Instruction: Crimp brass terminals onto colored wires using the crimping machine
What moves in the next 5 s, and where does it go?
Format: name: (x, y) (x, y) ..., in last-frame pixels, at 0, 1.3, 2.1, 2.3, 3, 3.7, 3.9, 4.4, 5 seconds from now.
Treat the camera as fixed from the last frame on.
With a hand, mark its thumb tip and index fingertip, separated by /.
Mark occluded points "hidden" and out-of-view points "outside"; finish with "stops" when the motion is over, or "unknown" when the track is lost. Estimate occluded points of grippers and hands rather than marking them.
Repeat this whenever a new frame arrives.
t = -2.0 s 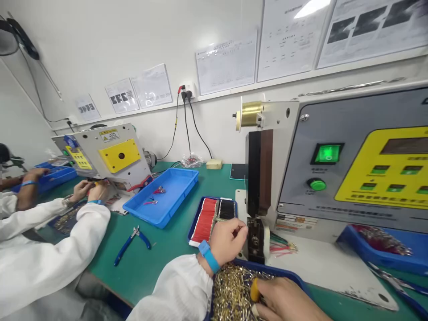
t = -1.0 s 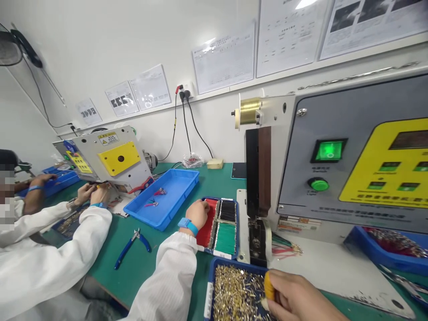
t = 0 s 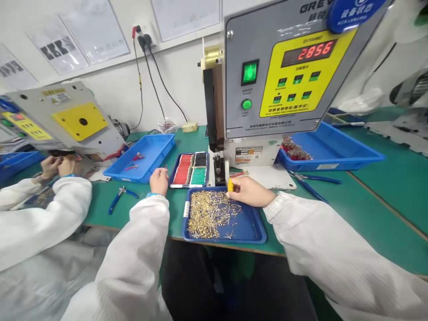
left hand: (164, 171)/(167, 173) (174, 162)/(176, 164) stops
right hand: (228, 194)/(234, 194) (222, 188)/(238, 192) stops

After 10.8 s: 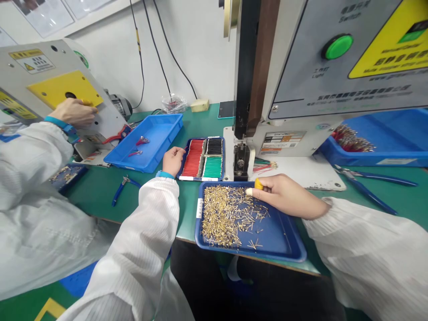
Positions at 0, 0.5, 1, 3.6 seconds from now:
left hand: (183, 150)/(185, 153) (183, 150)/(185, 153) (182, 149)/(184, 153) (200, 147)/(204, 149)

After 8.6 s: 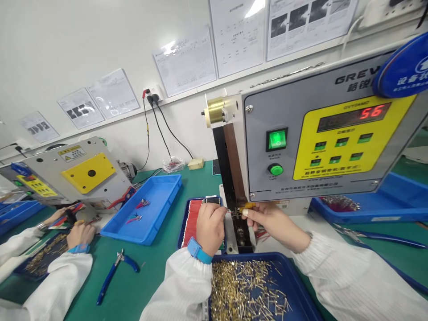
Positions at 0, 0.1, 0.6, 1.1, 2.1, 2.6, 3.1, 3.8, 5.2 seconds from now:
short red wire: (230, 211) (230, 212) (231, 212) (232, 212) (233, 213) (233, 213) (233, 213) (233, 212) (264, 234)
brass terminal: (239, 212) (240, 213) (239, 212) (240, 212) (239, 212) (239, 212) (238, 213) (239, 212) (273, 230)
right hand: (242, 210)/(246, 218) (242, 209)/(246, 218) (242, 210)/(245, 217) (242, 209)/(245, 217) (241, 208)/(245, 216) (241, 208)/(245, 215) (241, 208)/(245, 215) (241, 209)/(247, 218) (276, 221)/(278, 224)

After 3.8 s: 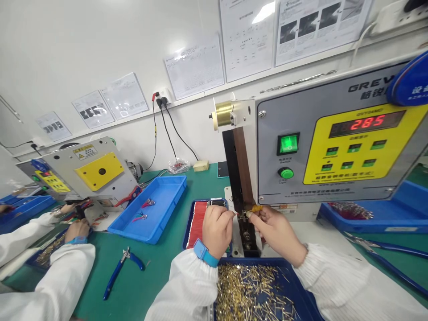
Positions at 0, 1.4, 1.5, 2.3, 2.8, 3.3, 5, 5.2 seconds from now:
short red wire: (239, 214) (271, 238) stops
brass terminal: (245, 214) (280, 233) (281, 234) (283, 233) (283, 233) (283, 233) hidden hidden
left hand: (229, 216)/(234, 215) (226, 213)/(228, 212) (226, 213)/(229, 213) (229, 213)/(231, 214) (230, 214)/(232, 214) (229, 215)/(231, 215) (217, 213)/(219, 216) unknown
right hand: (249, 211)/(254, 220) (283, 224)/(285, 228) (282, 225)/(284, 229) (265, 297)/(269, 298) (260, 272)/(266, 275) (264, 278)/(272, 283) (260, 274)/(257, 268) (261, 270)/(261, 267)

